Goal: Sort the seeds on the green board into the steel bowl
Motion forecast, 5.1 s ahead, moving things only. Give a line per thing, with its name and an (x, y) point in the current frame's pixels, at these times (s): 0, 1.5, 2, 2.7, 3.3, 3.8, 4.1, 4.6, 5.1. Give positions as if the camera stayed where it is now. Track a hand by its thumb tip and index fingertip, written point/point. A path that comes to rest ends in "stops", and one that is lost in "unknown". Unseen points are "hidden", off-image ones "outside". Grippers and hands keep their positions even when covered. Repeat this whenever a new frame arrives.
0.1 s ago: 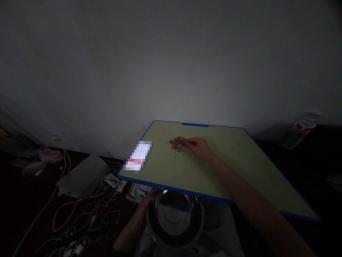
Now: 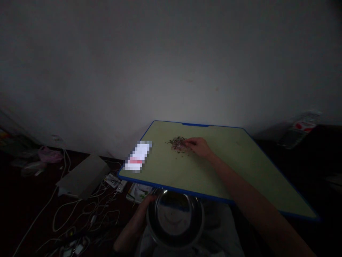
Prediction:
clear pink plastic protractor: (180, 146) (192, 152) (192, 153) (199, 158) (193, 156) (182, 151) (178, 154) (183, 156) (193, 148)
right hand: (187, 143)/(183, 143) (197, 149)/(196, 149) (198, 151)/(196, 150) (206, 160)/(207, 157) (201, 156)/(199, 154) (188, 149)/(186, 149) (184, 151)/(181, 152) (190, 154)/(188, 155) (201, 147)/(197, 148)

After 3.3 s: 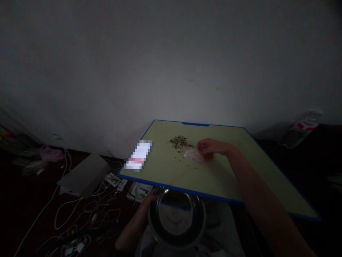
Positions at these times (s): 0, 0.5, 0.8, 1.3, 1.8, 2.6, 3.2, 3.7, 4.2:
clear pink plastic protractor: (193, 155) (183, 150) (179, 153) (183, 156) (193, 148) (198, 168) (193, 170) (185, 184) (186, 185)
left hand: (160, 197)/(162, 201) (160, 197)/(162, 202) (158, 198)/(162, 201) (158, 198)/(162, 201) (161, 199)/(165, 201) (164, 196)/(167, 199) (165, 196)/(170, 196) (163, 195)/(167, 197) unknown
right hand: (202, 155)/(200, 153) (189, 149)/(187, 149) (184, 151)/(181, 151) (191, 153)/(188, 155) (201, 146)/(198, 148) (205, 172)/(200, 170) (202, 176)/(195, 173) (199, 191)/(189, 187) (198, 188)/(189, 185)

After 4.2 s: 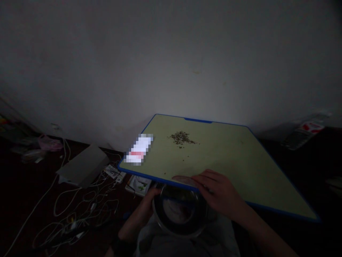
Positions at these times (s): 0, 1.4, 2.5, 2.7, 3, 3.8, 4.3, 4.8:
clear pink plastic protractor: (185, 181) (191, 160) (191, 143) (187, 143) (185, 143) (195, 136) (194, 141) (192, 141)
right hand: (198, 184)/(189, 181) (200, 164)/(194, 162) (198, 141)/(194, 142) (192, 141)/(189, 141) (190, 143)/(186, 142) (200, 137)/(198, 136) (200, 142)/(199, 142) (198, 143)/(196, 142)

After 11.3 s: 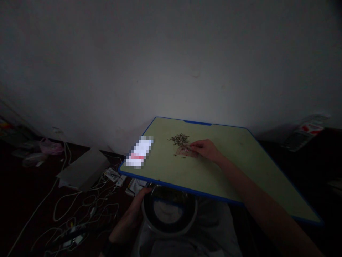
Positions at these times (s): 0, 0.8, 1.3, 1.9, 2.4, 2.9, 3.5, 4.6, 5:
clear pink plastic protractor: (184, 151) (178, 156) (187, 154) (191, 171) (188, 174) (171, 176) (188, 159) (167, 176) (181, 144)
left hand: (153, 188)/(158, 187) (151, 189)/(155, 190) (150, 191)/(154, 189) (148, 187)/(152, 189) (148, 187)/(152, 189) (147, 187)/(151, 190) (148, 187)/(152, 189) (147, 186)/(150, 186) (149, 187)/(152, 189)
right hand: (191, 148)/(189, 148) (185, 154)/(182, 154) (193, 154)/(193, 153) (199, 173)/(198, 171) (197, 175)/(196, 174) (180, 175)/(176, 176) (195, 157)/(193, 156) (176, 175)/(170, 176) (187, 145)/(185, 144)

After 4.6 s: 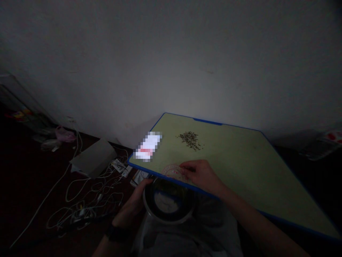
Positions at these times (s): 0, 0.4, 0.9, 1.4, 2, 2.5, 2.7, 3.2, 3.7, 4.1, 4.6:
clear pink plastic protractor: (174, 172) (190, 141) (188, 149) (197, 142) (190, 141) (193, 142) (197, 139) (195, 139) (193, 140) stops
round steel bowl: (169, 198) (171, 198) (173, 204) stops
left hand: (154, 179)/(156, 180) (155, 181)/(158, 183) (158, 182)/(161, 184) stops
right hand: (183, 172)/(177, 172) (196, 143)/(194, 142) (194, 150)/(192, 149) (205, 142)/(202, 141) (197, 142)/(194, 141) (199, 140)/(195, 139) (204, 140)/(200, 138) (202, 139)/(198, 137) (199, 141)/(196, 139) stops

